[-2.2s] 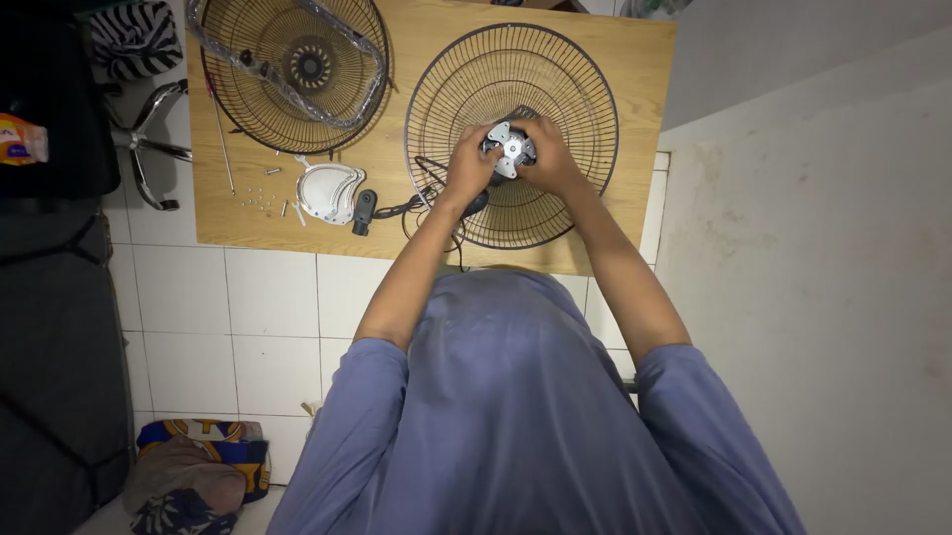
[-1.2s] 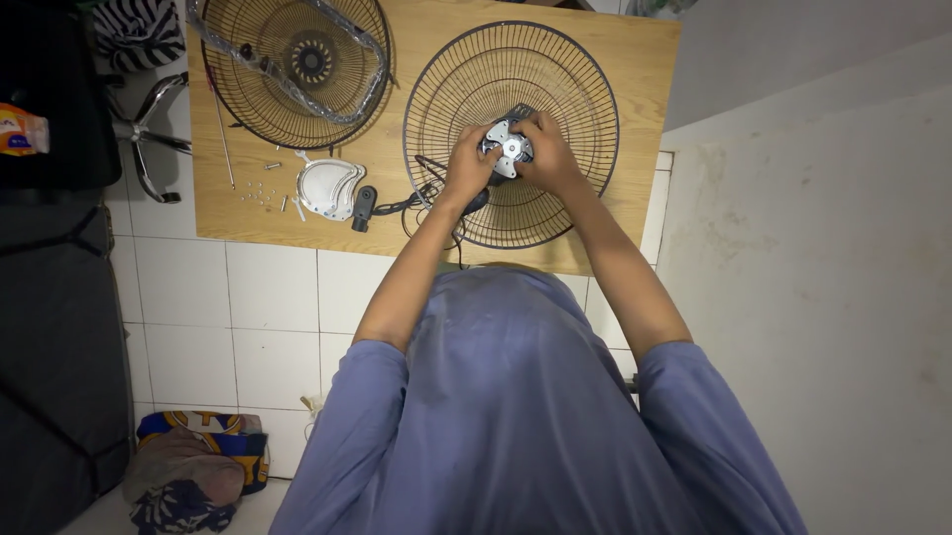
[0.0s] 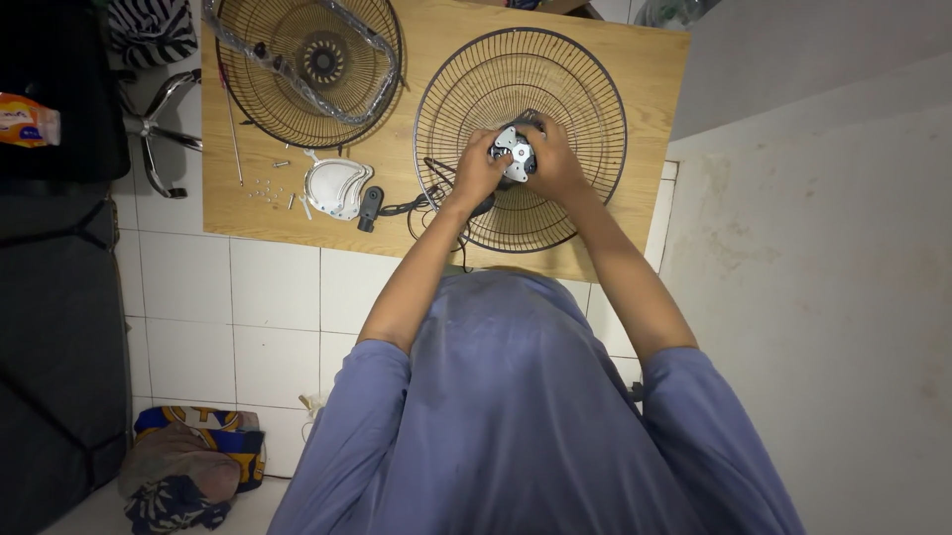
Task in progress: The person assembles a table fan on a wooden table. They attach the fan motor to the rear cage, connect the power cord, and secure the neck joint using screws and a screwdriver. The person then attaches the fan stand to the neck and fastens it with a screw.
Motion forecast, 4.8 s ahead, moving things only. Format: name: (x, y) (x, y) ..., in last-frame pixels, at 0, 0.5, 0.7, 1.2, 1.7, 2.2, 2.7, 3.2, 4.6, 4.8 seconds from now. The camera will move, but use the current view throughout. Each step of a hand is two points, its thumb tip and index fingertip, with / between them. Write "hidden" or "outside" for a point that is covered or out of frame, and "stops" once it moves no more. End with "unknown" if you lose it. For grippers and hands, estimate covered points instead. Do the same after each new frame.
left hand: (511, 158)/(503, 132) (511, 162)/(501, 137) (514, 160)/(500, 135) (508, 173)/(499, 141) (513, 183)/(506, 139) (518, 178)/(501, 142) (516, 183)/(504, 149) (491, 182)/(508, 160) (516, 195)/(510, 150) (521, 185)/(515, 150)
right hand: (516, 170)/(522, 130) (528, 171)/(519, 136) (518, 168)/(524, 132) (528, 176)/(542, 121) (510, 191)/(526, 121) (527, 184)/(531, 121) (516, 205)/(537, 137) (521, 209)/(534, 139) stops

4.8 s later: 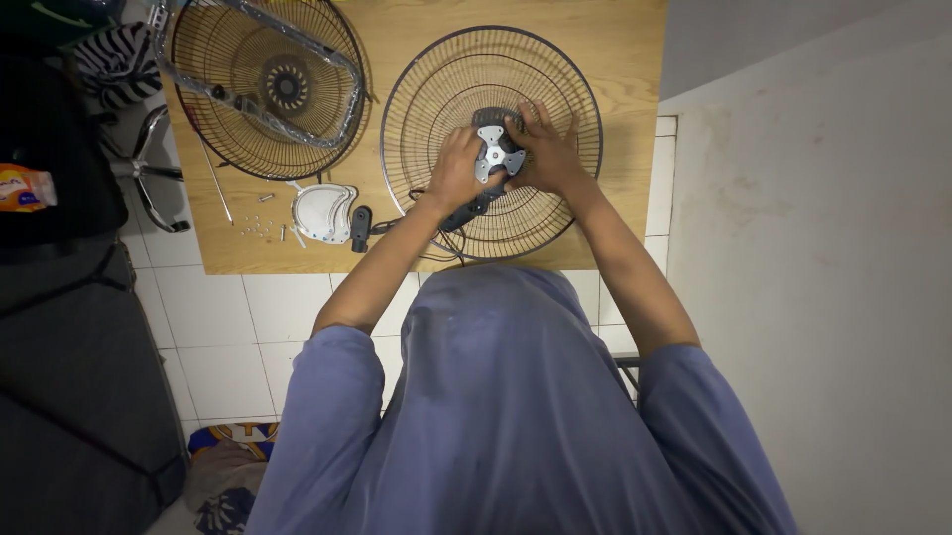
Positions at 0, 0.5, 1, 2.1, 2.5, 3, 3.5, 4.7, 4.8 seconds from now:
black fan motor with rear wire cage: (494, 147) (493, 146) (495, 150) (492, 145) (487, 142) (482, 144) (455, 148) (425, 139) (428, 142)
black and orange screwdriver: (570, 199) (570, 199) (570, 199) (570, 199) (570, 199) (569, 189) (473, 119) (377, 150) (377, 153)
left hand: (499, 174)/(486, 138) (490, 177)/(500, 134) (496, 181)/(489, 142) (401, 111)/(360, 89) (387, 130)/(382, 115) (383, 137)/(380, 121) (378, 164)/(357, 134) (389, 191)/(358, 147) (391, 190)/(357, 146)
right hand: (510, 197)/(506, 123) (507, 197)/(506, 122) (511, 201)/(505, 126) (507, 199)/(505, 120) (633, 144)/(628, 142) (564, 189)/(571, 188) (481, 106)/(488, 90) (344, 152)/(354, 151) (339, 152)/(353, 155)

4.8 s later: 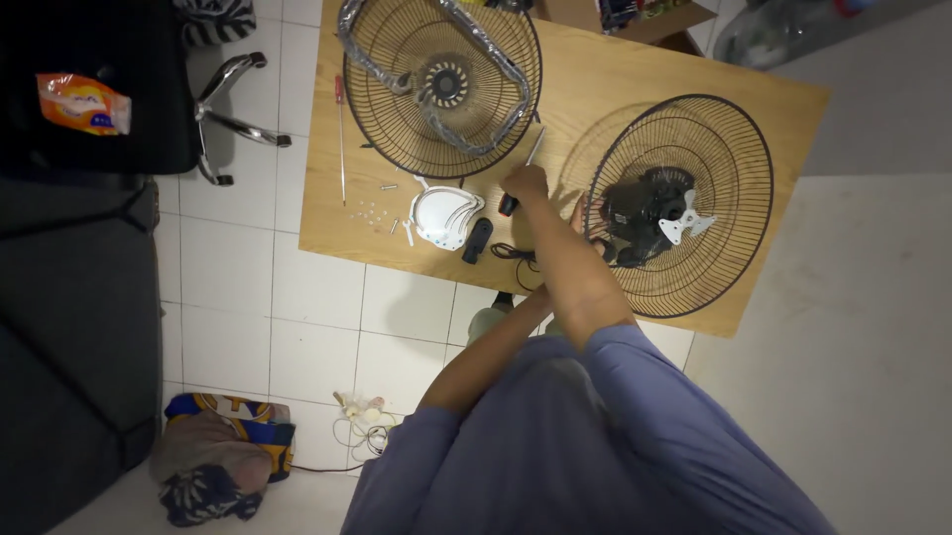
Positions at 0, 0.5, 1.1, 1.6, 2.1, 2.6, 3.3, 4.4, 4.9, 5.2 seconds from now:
black fan motor with rear wire cage: (668, 210) (667, 200) (708, 222) (736, 242) (756, 208) (759, 172) (737, 171) (704, 162) stops
silver bolt: hidden hidden hidden hidden hidden hidden hidden hidden (682, 295) (637, 313)
left hand: (600, 242)/(579, 191) (609, 238)/(600, 201) (681, 277)/(679, 245) (652, 221)/(635, 201) (734, 230)/(706, 203) (786, 202)/(736, 154) (838, 207)/(784, 171) (788, 205)/(758, 178) (687, 295)/(686, 281) (646, 314)/(644, 301)
right hand: (505, 175)/(513, 180) (558, 189)/(601, 148) (661, 235)/(677, 225) (737, 259)/(749, 256) (911, 253)/(908, 242) (910, 220)/(882, 205) (847, 192)/(821, 184) (812, 213)/(826, 200) (737, 281)/(742, 269) (679, 293)/(684, 279)

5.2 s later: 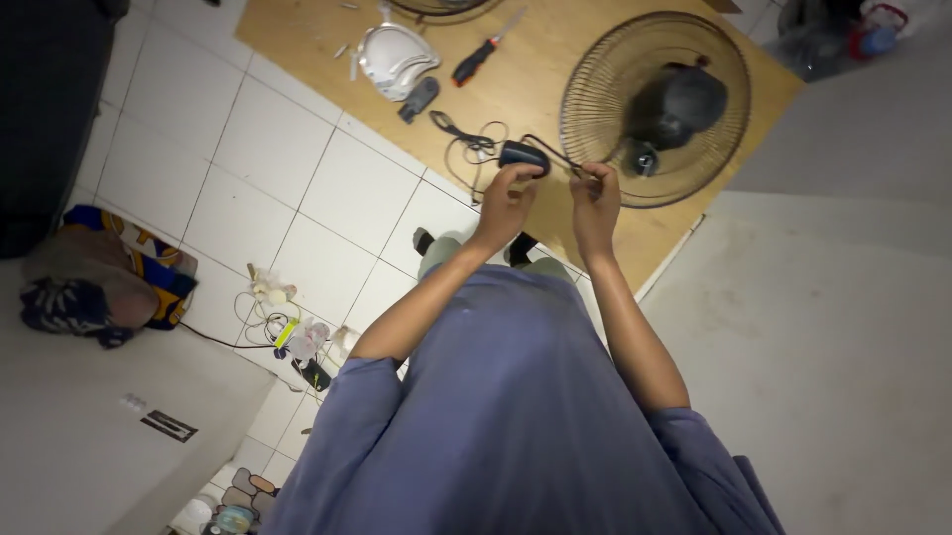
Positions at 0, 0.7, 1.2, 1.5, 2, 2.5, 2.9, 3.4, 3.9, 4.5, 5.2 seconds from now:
black plastic neck joint: (418, 100) (418, 100) (418, 100) (430, 85) (447, 112) (464, 96) (495, 136) (584, 205) (633, 211) (675, 269) (667, 335)
silver bolt: (525, 181) (389, 150) (381, 98) (375, 92) (379, 89) hidden hidden hidden hidden hidden hidden
left hand: (534, 185)/(537, 170) (399, 150)/(401, 137) (385, 98)/(385, 86) (386, 89)/(388, 76) (384, 92)/(387, 83) (403, 66)/(411, 63) (476, 107)/(484, 93) (598, 217)/(612, 196) (652, 219)/(666, 186) (642, 248)/(650, 242) (697, 302)/(698, 300)
right hand: (575, 181)/(584, 169) (456, 151)/(464, 140) (425, 78)/(419, 57) (416, 68)/(404, 44) (424, 91)/(419, 65) (430, 70)/(443, 36) (468, 116)/(493, 100) (588, 221)/(625, 212) (647, 227)/(680, 221) (690, 291)/(722, 290) (700, 361)/(734, 368)

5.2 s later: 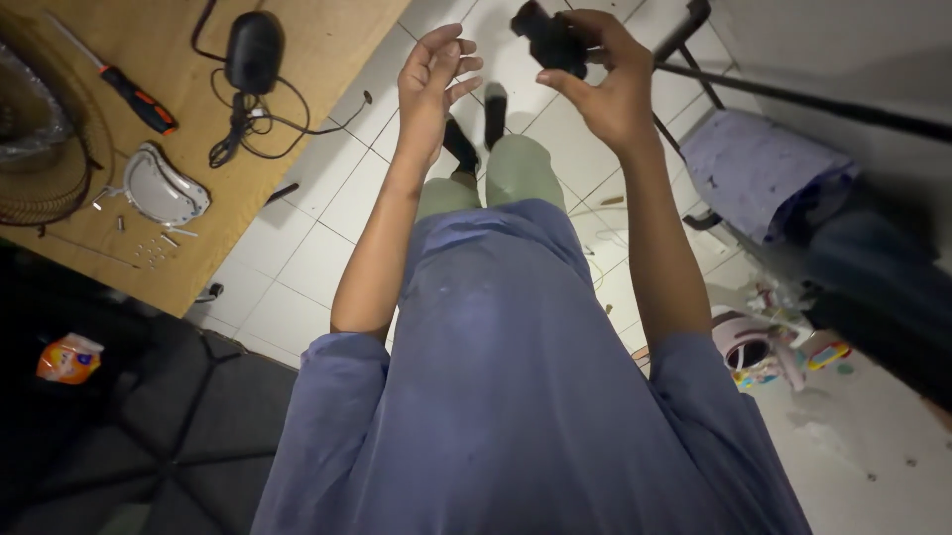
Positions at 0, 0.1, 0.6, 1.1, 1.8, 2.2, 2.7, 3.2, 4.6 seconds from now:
black plastic neck joint: (552, 40) (582, 32) (519, 57) (491, 46) (493, 23) (484, 24) outside (502, 103) outside
small metal nut: hidden hidden hidden hidden (577, 42) (572, 27) outside (557, 106) outside
left hand: (451, 47)/(461, 28) (462, 40)/(471, 24) (511, 38)/(506, 19) (482, 20)/(480, 18) outside/(502, 4) outside/(494, 6) outside (470, 91)/(508, 32) outside
right hand: (535, 77)/(566, 15) (562, 65)/(599, 7) (529, 77)/(536, 32) (580, 57)/(592, 40) (583, 60)/(586, 56) (575, 74)/(578, 74) (564, 1)/outside (552, 113)/(567, 93) outside

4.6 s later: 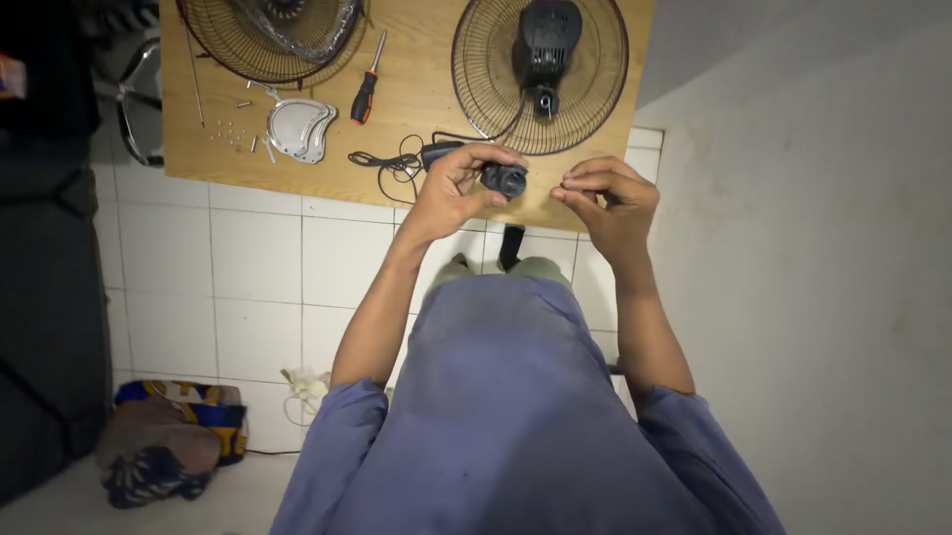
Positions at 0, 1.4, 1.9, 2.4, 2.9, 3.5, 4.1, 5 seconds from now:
black plastic neck joint: (503, 180) (327, 62) (313, 83) (331, 93) (523, 135) (598, 124) (621, 112) (596, 125)
left hand: (507, 204)/(511, 162) (295, 47)/(322, 38) (282, 66)/(306, 49) (305, 74)/(327, 58) (532, 127)/(518, 109) (564, 105)/(571, 112) stops
right hand: (557, 190)/(569, 184) (417, 85)/(419, 86) (413, 89)/(419, 83) (420, 57)/(422, 52) (526, 154)/(537, 125) (599, 129)/(600, 120) (635, 118)/(616, 111) (596, 131)/(609, 139)

